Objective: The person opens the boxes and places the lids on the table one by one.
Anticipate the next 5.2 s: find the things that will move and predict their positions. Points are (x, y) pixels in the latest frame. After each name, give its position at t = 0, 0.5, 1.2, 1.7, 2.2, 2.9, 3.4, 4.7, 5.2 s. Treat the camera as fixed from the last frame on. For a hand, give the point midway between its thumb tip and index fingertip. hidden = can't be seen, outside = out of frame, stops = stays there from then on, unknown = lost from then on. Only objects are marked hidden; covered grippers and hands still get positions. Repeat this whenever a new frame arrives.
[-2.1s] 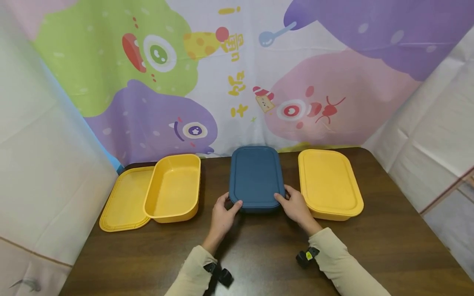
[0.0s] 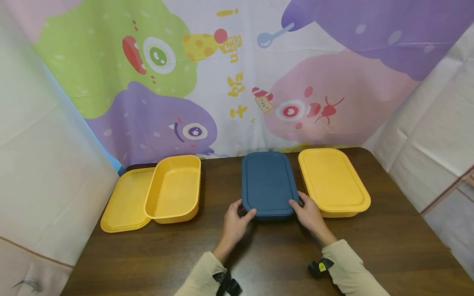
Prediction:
left hand: (247, 202) (247, 202) (250, 198) (260, 199) (277, 207) stops

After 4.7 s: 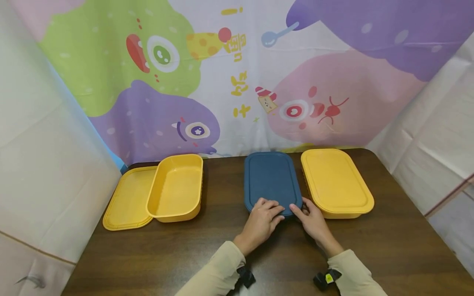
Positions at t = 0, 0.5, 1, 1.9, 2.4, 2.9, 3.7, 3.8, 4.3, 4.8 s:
dark blue lid: (272, 183) (272, 181) (271, 177) (263, 167) (259, 165) (252, 161) (239, 162) (237, 164) (234, 169) (233, 172)
left hand: (280, 209) (280, 207) (277, 203) (263, 193) (257, 189) (247, 185) (232, 181) (230, 181) (226, 183) (225, 184)

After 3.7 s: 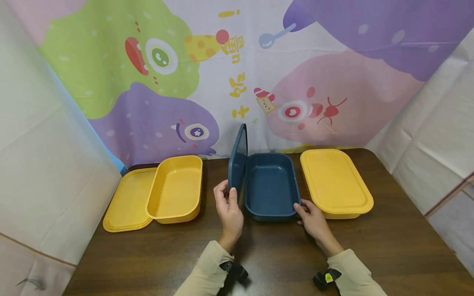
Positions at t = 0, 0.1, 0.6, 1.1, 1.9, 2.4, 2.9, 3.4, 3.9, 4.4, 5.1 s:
dark blue lid: (238, 163) (236, 165) (233, 170) (232, 173) (229, 175) (226, 177) (225, 180) (225, 180) stops
left hand: (231, 182) (229, 182) (225, 183) (224, 184) (222, 187) (219, 191) (219, 195) (218, 199) (217, 201) (217, 202) (217, 205)

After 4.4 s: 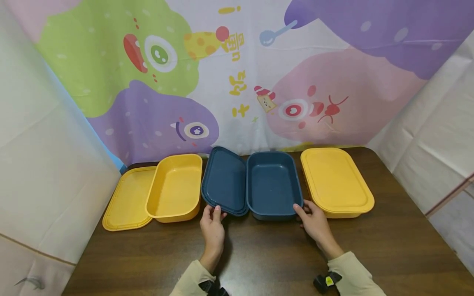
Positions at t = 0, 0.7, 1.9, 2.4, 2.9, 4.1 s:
left hand: (217, 201) (217, 204) (218, 208) (217, 207) (216, 207) (216, 214)

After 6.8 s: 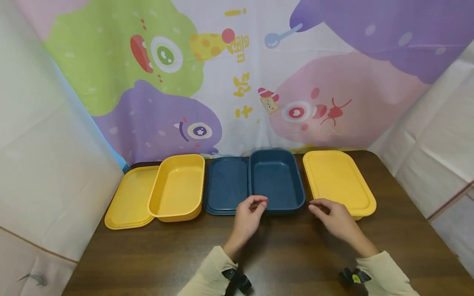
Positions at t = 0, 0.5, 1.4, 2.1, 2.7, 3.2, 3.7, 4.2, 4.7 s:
left hand: (264, 198) (276, 198) (296, 202) (307, 208) (308, 211) (311, 209) (315, 208) stops
right hand: (303, 202) (316, 197) (333, 194) (344, 194) (356, 194) (365, 195) (365, 197) (361, 197) (360, 197)

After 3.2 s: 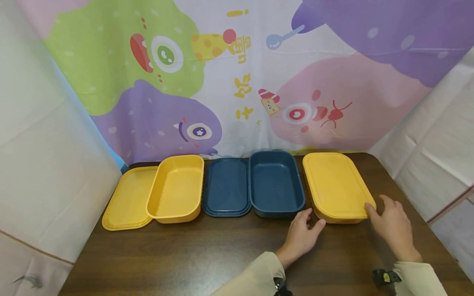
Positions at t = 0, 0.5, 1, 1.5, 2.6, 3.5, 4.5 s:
right hand: (365, 198) (365, 200) (361, 200) (360, 200) (354, 199) (353, 200) (349, 197)

